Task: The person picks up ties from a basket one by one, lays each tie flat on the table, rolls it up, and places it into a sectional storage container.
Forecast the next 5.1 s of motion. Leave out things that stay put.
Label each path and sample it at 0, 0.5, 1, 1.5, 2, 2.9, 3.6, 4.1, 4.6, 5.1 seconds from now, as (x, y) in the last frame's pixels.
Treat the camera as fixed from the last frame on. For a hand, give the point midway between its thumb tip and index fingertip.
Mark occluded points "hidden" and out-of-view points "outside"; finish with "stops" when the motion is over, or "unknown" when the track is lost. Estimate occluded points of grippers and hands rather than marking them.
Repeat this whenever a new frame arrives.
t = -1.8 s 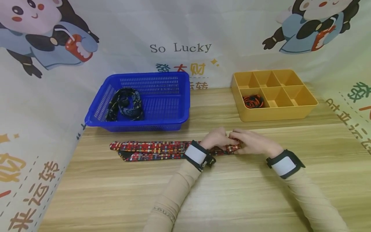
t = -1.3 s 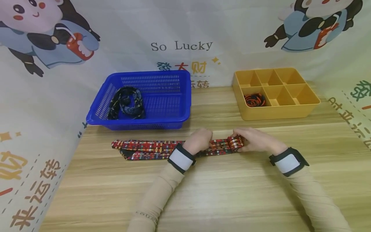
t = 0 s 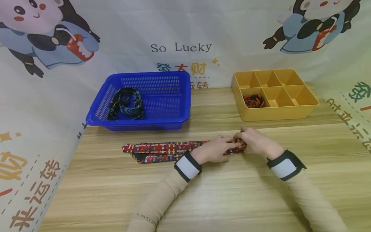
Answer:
red multicolor checked tie: (181, 148) (181, 148) (186, 147) (187, 146) (217, 149) (217, 148) (191, 147) (231, 146) (217, 148) (220, 147)
left hand: (228, 148) (222, 151) (222, 150) (224, 148) (209, 144) (201, 147) (226, 147) (222, 148) (197, 145) (198, 146)
right hand: (231, 142) (229, 144) (233, 144) (229, 142) (227, 142) (231, 143) (228, 138) (229, 138) (237, 136) (236, 135)

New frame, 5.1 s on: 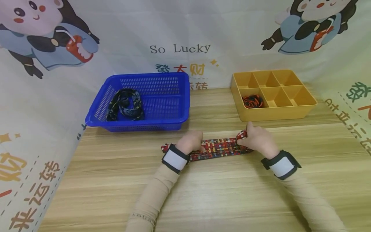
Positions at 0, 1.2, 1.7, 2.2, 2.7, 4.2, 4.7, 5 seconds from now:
red multicolor checked tie: (219, 148) (230, 145) (232, 143) (230, 143) (229, 145) (222, 145) (224, 145) (233, 140)
left hand: (197, 146) (222, 144) (224, 144) (222, 141) (219, 145) (194, 144) (211, 143) (228, 140)
right hand: (235, 135) (226, 139) (226, 144) (226, 143) (224, 144) (230, 137) stops

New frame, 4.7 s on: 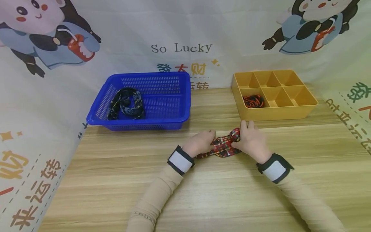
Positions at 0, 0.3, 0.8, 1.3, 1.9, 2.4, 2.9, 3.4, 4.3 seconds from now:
red multicolor checked tie: (225, 145) (234, 140) stops
left hand: (211, 142) (229, 139) (226, 137) (223, 140) (208, 142) (227, 140) (223, 138) (223, 141) (226, 143)
right hand: (230, 134) (229, 137) (231, 136) (225, 135) (231, 133) (230, 134) (227, 132) (223, 132) (223, 137)

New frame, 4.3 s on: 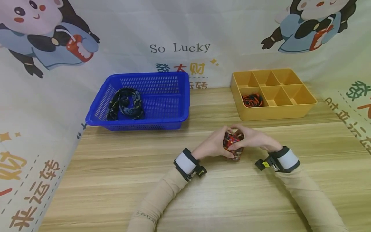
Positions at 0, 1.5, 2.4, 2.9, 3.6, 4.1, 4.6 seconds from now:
red multicolor checked tie: (233, 142) (277, 82) (271, 98) stops
navy floral tie: (126, 104) (126, 104) (126, 104) (126, 104) (128, 101) (130, 97) (169, 91)
right hand: (222, 137) (266, 81) unknown

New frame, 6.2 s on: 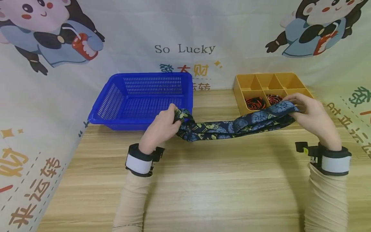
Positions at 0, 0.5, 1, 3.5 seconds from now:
navy floral tie: (231, 128) (240, 127) (243, 130) (227, 145)
left hand: (177, 117) (180, 130) (163, 124) (153, 148)

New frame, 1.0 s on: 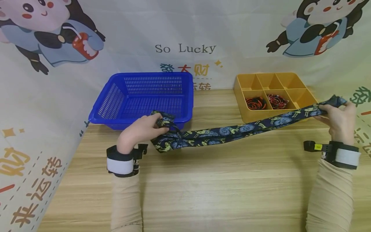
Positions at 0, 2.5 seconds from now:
navy floral tie: (243, 130) (227, 145)
left hand: (163, 124) (153, 148)
right hand: (306, 104) (309, 131)

